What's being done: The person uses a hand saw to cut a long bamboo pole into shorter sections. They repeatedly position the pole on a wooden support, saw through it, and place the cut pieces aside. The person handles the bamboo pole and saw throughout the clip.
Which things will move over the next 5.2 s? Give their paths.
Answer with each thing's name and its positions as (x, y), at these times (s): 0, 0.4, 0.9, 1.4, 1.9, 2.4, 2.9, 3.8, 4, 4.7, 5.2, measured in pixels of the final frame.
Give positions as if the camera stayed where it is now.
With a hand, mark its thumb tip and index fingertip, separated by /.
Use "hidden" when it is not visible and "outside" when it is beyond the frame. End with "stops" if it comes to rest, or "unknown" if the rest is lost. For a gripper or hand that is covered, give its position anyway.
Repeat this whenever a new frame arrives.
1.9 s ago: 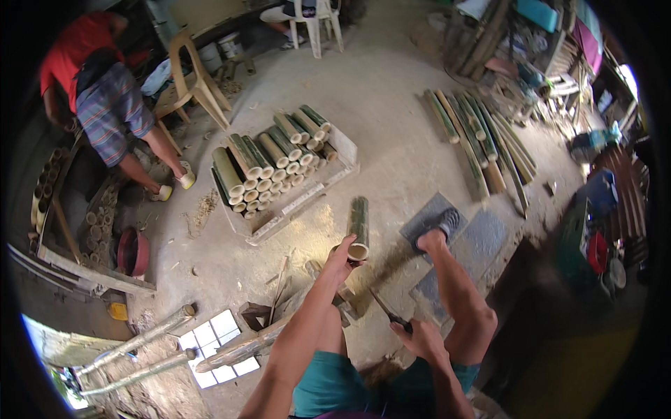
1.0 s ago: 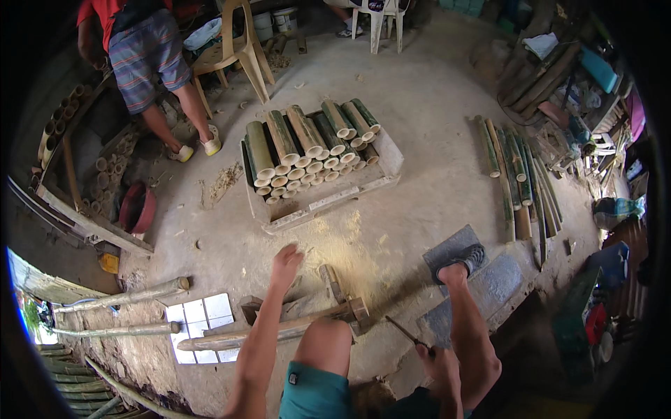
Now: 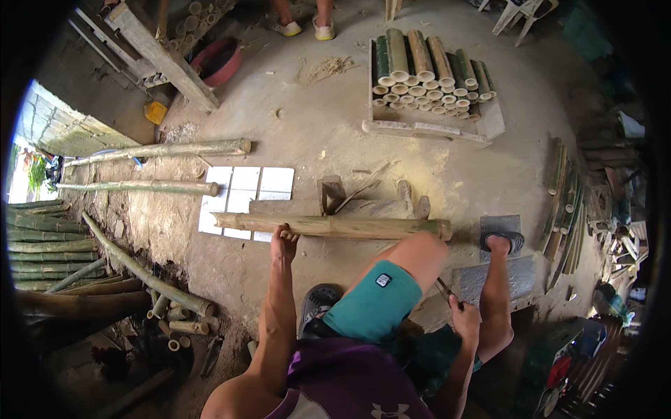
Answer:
long bamboo pole with pointed end: (333, 226) (337, 230) (347, 226) (359, 227) (361, 226) (357, 224) stops
left hand: (281, 221)/(286, 221) (284, 222)/(292, 220) (292, 218)/(296, 216) (290, 221)/(293, 219) (288, 224)/(292, 222) (281, 216)/(287, 214) (286, 212)/(290, 216) (295, 212)/(299, 222) (334, 234)/(330, 232) (367, 231)/(389, 219) (359, 197)/(357, 191)

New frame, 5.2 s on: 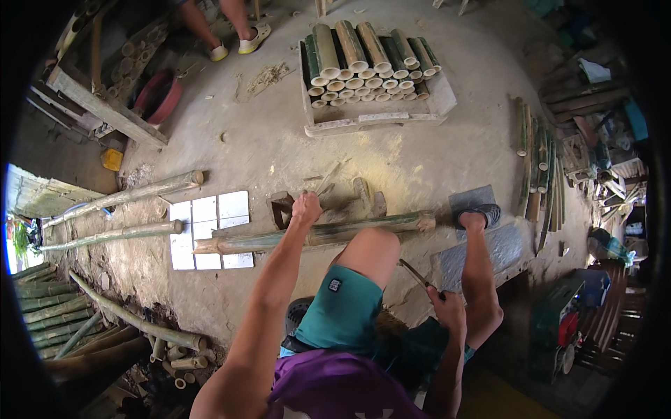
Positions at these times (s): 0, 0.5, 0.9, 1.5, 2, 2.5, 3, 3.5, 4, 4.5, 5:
long bamboo pole with pointed end: (317, 235) (317, 235) (317, 235) (317, 235) (317, 235) (317, 235) (312, 232) (312, 234) (314, 234) (317, 208) (267, 77)
thin bamboo measuring stick: (324, 182) (324, 182) (321, 206) (381, 219) (328, 191) stops
left hand: (315, 205)/(313, 198) (308, 204)/(307, 202) (327, 203)/(328, 200) (346, 223)/(347, 220) (343, 210)/(345, 206) (311, 207)/(306, 197) (252, 233)/(260, 240) (252, 240)/(257, 239) (245, 242)/(257, 236) (295, 202)/(290, 202) (297, 27)/(276, 11)

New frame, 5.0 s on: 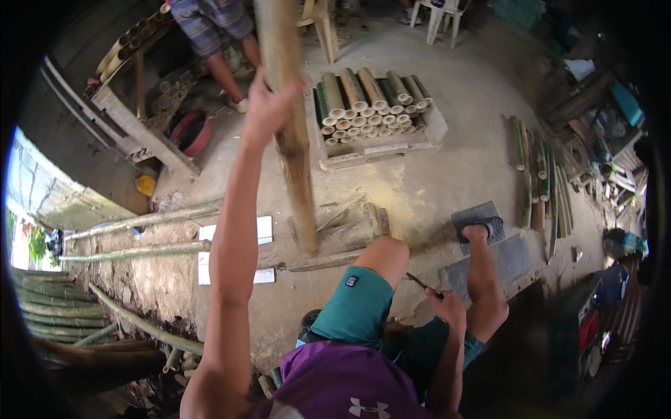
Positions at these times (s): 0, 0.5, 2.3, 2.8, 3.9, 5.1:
hacksaw with dark handle: (423, 285) (420, 289) (434, 299) (463, 298) (408, 235) (403, 220)
long bamboo pole with pointed end: (286, 110) (348, 237) (347, 254) (361, 247) (367, 252) (363, 254)
left hand: (302, 79)/(289, 68) (365, 245)/(365, 227) (300, 273)/(300, 259) (301, 264)/(299, 247) (352, 253)/(349, 243) (356, 256)/(348, 244)
right hand: (426, 292)/(439, 303) (423, 298)/(437, 308) (430, 312)/(444, 314) (453, 307)/(463, 308) (410, 259)/(414, 268) (412, 253)/(411, 264)

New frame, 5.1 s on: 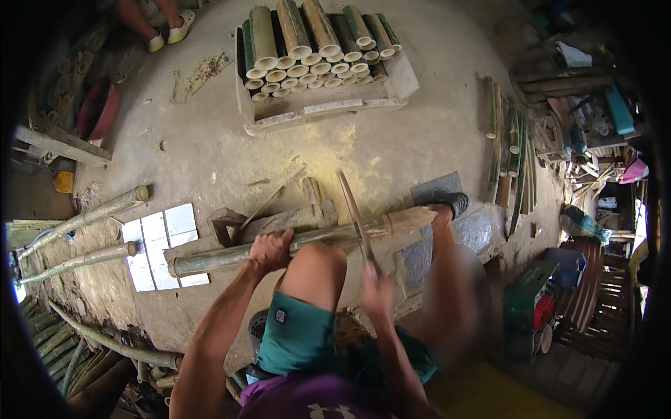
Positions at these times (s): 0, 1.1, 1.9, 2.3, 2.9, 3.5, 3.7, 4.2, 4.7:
hacksaw with dark handle: (358, 220) (357, 217) (372, 269) (374, 275) (356, 219) (372, 272) (349, 203) (349, 204) (354, 216)
right hand: (370, 269)/(368, 275) (370, 263)/(368, 267) (380, 302)/(378, 296) (385, 314)/(381, 309) (373, 274)/(367, 282) (382, 304)/(378, 302) (361, 245)/(361, 262) (364, 258)/(362, 267) (366, 268)/(363, 278)

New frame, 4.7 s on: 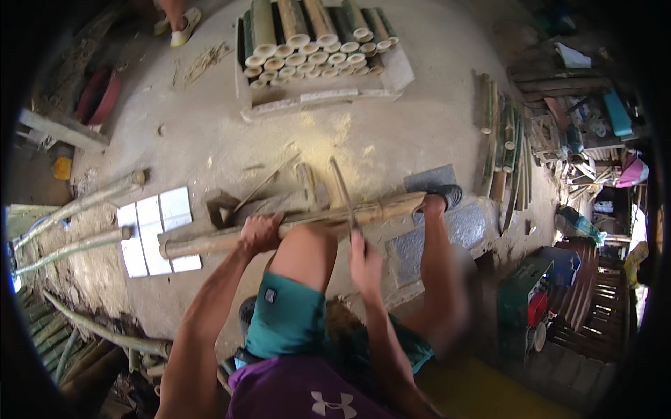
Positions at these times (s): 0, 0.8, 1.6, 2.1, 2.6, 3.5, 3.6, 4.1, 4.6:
hacksaw with dark handle: (346, 199) (342, 189) (353, 239) (349, 215) (343, 193) (341, 194) (342, 194) (371, 238) (361, 190)
left hand: (289, 238)/(277, 221) (288, 238)/(277, 221) (281, 230)/(281, 216) (284, 232)/(280, 221) (288, 234)/(281, 218) (288, 237)/(280, 219) (288, 237)/(280, 219) (282, 225)/(276, 210) (283, 225)/(281, 206)
right hand: (357, 251)/(354, 262) (355, 238)/(352, 250) (360, 277)/(358, 283) (362, 262)/(356, 275) (355, 242)/(353, 254) (357, 246)/(352, 258) (356, 235)/(350, 249) (377, 282)/(372, 293) (365, 223)/(363, 232)

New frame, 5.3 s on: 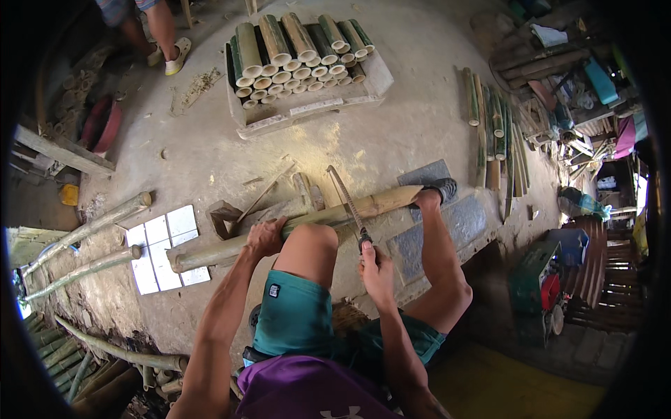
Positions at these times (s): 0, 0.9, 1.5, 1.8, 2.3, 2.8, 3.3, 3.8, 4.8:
hacksaw with dark handle: (349, 206) (344, 208) (349, 221) (332, 181) (331, 183) (336, 205) (341, 236) stops
long bamboo pole with pointed end: (298, 224) (298, 230) (296, 228) (295, 229) (295, 228) (298, 225) (303, 220) (302, 218) (319, 215)
left hand: (289, 239)/(282, 224) (289, 246)/(283, 228) (288, 244)/(282, 228) (288, 244)/(283, 228) (288, 244)/(282, 227) (280, 239)/(280, 224) (271, 245)/(271, 220) (270, 243)/(270, 221) (355, 222)/(352, 203)
right hand: (366, 247)/(362, 263) (362, 240)/(360, 261) (369, 268)/(363, 275) (353, 228)/(352, 249) (347, 226)/(348, 243) (350, 251)/(350, 259) (345, 273)/(347, 278) (346, 285)/(348, 289) (350, 291)/(351, 297)

